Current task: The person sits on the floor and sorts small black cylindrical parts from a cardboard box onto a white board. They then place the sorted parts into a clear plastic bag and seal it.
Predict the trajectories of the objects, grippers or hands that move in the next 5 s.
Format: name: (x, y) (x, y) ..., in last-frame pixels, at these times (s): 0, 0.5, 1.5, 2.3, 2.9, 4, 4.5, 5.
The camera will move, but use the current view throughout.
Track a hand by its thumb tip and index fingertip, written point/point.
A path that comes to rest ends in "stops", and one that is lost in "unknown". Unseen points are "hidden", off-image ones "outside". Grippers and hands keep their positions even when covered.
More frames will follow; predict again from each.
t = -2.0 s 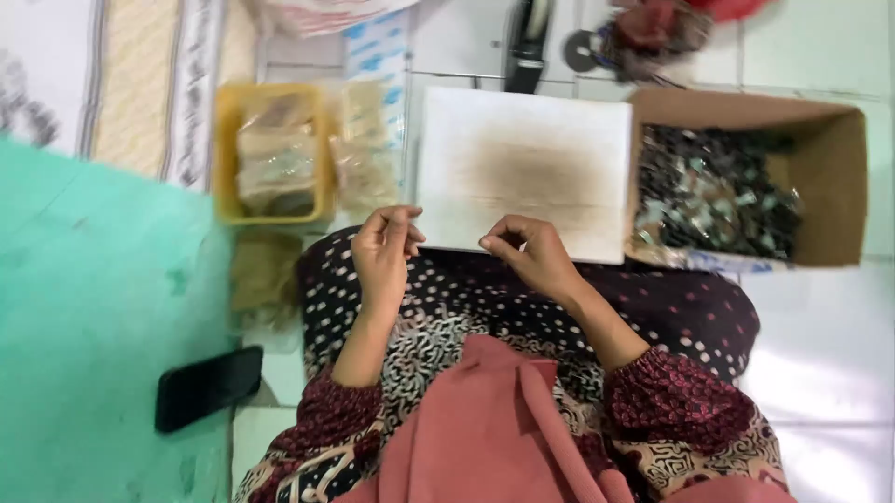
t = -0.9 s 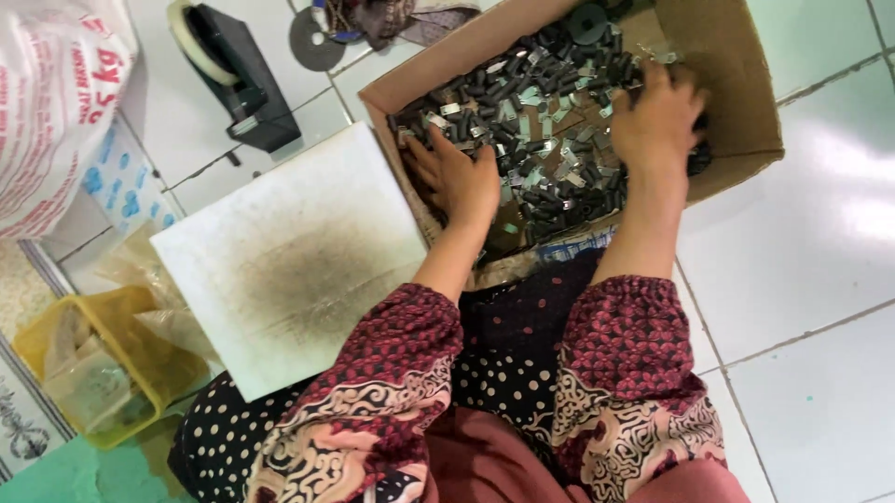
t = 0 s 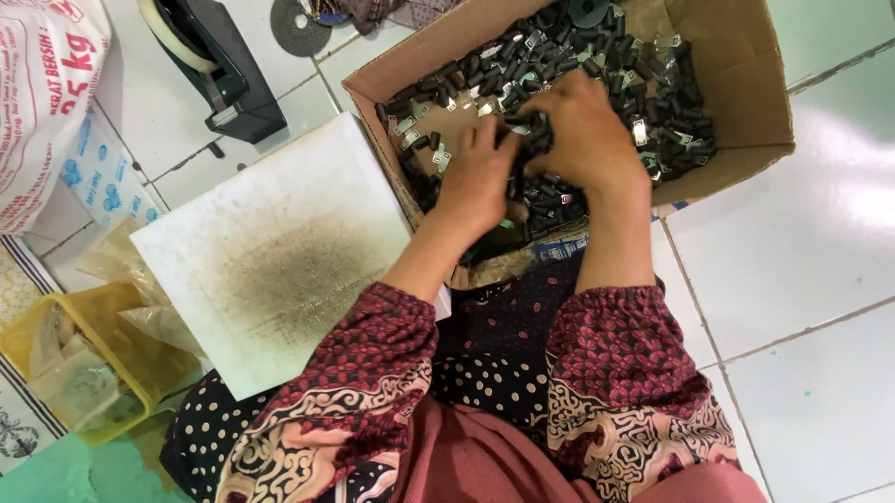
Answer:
left hand: (517, 217)/(516, 134) (488, 136)/(489, 123) (473, 112)/(489, 102) (243, 313)/(224, 285) (213, 336)/(189, 309) (456, 175)/(466, 172) (462, 141)/(471, 126) (427, 113)/(437, 106)
right hand: (528, 174)/(520, 117) (570, 107)/(552, 103) (545, 86)/(525, 66) (258, 321)/(219, 321) (261, 329)/(221, 306) (513, 162)/(506, 158) (498, 169)/(499, 149) (504, 156)/(489, 140)

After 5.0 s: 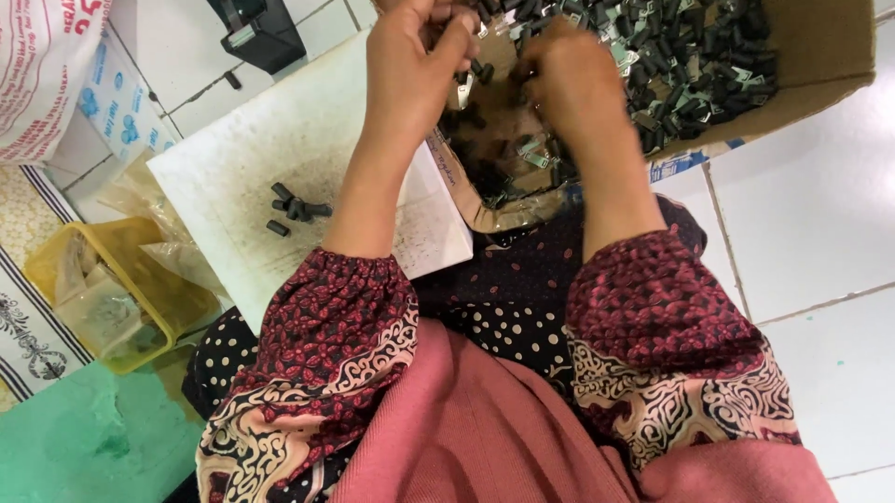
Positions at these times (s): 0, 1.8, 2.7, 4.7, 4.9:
handful of small black cylindrical parts: (468, 42) hidden (504, 33) (490, 35) (468, 63)
left hand: (465, 19)/(476, 11) (481, 70)/(496, 50) (498, 23)/(501, 3) (479, 16)/outside (446, 55)/(473, 46)
right hand: (537, 87)/(522, 69) outside (539, 15)/(553, 6) unknown

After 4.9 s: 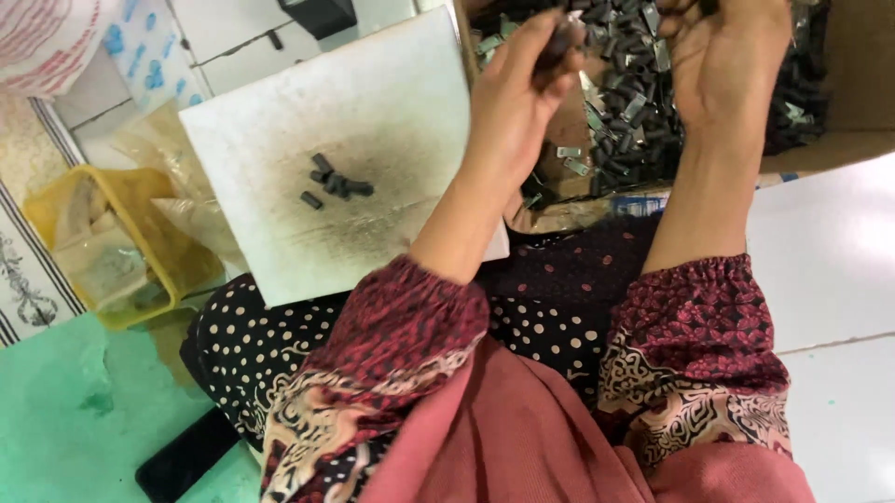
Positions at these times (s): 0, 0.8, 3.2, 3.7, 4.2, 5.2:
bunch of small black cylindrical parts: (334, 183) (344, 176) (365, 177) stops
handful of small black cylindrical parts: (558, 45) (274, 204) hidden hidden hidden hidden
left hand: (542, 32)/(562, 29) (251, 195)/(255, 162) (663, 157)/(701, 108) (612, 46)/(615, 43) (590, 31)/(608, 24) (628, 57)/(655, 24)
right hand: outside (322, 195)/(278, 170) unknown

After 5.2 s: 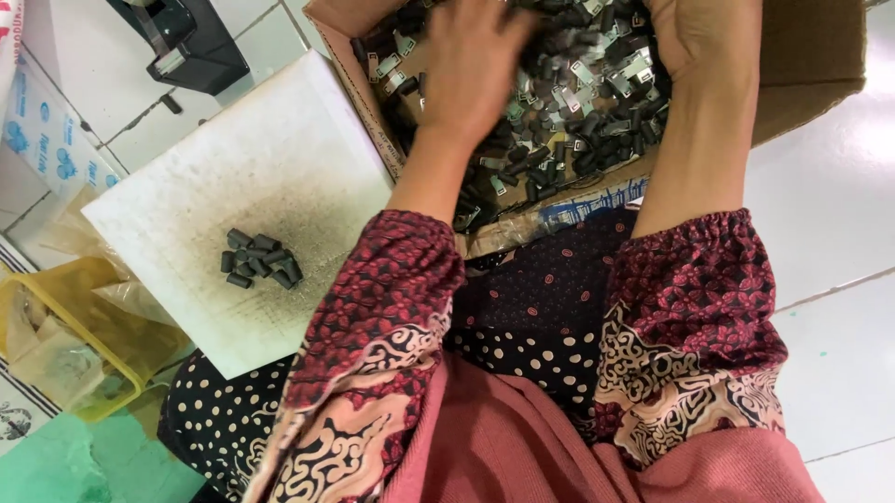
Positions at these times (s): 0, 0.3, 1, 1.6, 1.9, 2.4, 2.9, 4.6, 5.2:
left hand: (517, 61)/(531, 26) (518, 78)/(526, 64) (537, 113)/(530, 100) (519, 34)/(537, 22) (525, 85)/(531, 63) (499, 93)/(500, 103) (532, 42)/(525, 45) (490, 13)/(495, 2) (476, 5)/(492, 19)
right hand: (565, 50)/(569, 44) (566, 69)/(566, 63) (577, 93)/(577, 79) (561, 73)/(564, 65) (550, 111)/(547, 98) (560, 103)/(559, 93) (558, 50)/(562, 39) (549, 33)/(559, 17) (565, 80)/(553, 69)

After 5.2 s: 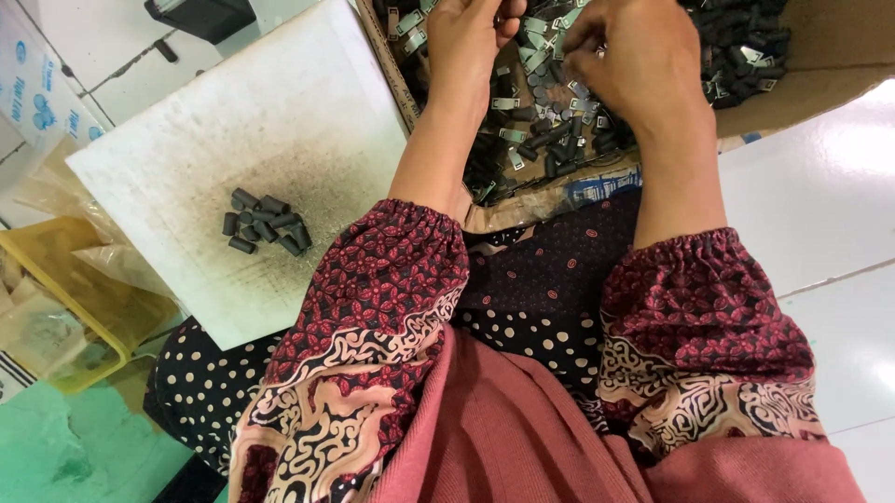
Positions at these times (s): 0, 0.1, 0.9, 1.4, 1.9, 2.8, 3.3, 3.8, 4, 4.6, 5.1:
bunch of small black cylindrical parts: (264, 224) (264, 224) (264, 224) (264, 224) (264, 224) (264, 224) (252, 228) (245, 240) (254, 232) (261, 236) (250, 246)
left hand: outside outside outside outside outside (151, 340)/(131, 314) (183, 334)/(156, 329) (202, 323)/(122, 318) (252, 312)/(112, 284) (262, 287)/(167, 248) (198, 287)/(143, 271)
right hand: (583, 64)/(572, 51) (575, 72)/(567, 59) (557, 84)/(550, 55) (567, 92)/(556, 85) (560, 101)/(548, 90) (273, 315)/(273, 301) (220, 305)/(213, 303) (214, 324)/(189, 299) (240, 310)/(192, 276) (241, 304)/(184, 279) (245, 289)/(201, 283)

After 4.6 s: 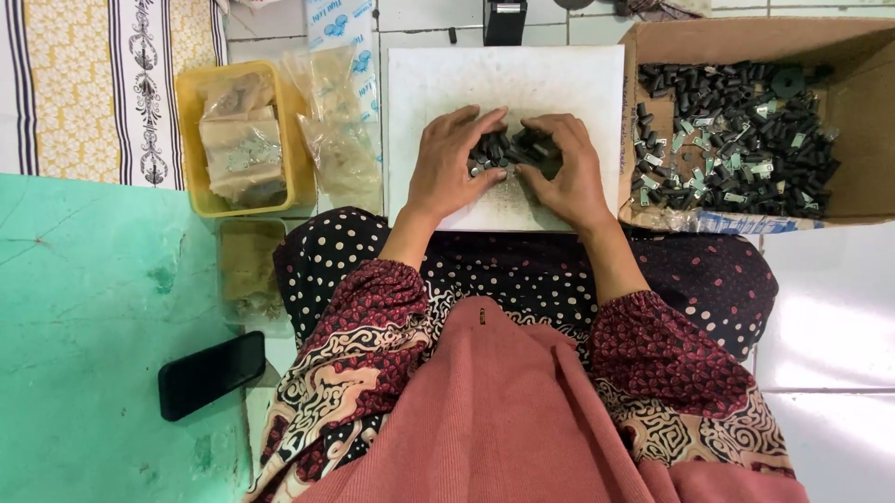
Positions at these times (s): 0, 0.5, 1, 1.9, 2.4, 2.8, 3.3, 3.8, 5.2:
bunch of small black cylindrical parts: (503, 151) (501, 150) (507, 152) (527, 144) stops
left hand: (508, 174)/(503, 108) (469, 153)/(475, 115) (502, 178)/(502, 124) (580, 156)/(574, 113) (670, 151)/(671, 156) (660, 147)/(665, 153) (664, 147)/(667, 147) (661, 136)/(678, 134) (656, 133)/(682, 124)
right hand: (516, 167)/(525, 123) (533, 155)/(532, 130) (531, 157)/(530, 134) (691, 126)/(695, 105) (700, 160)/(697, 157) (708, 164)/(700, 164) (714, 159)/(707, 153) (692, 165)/(689, 162) (689, 164)/(691, 157)

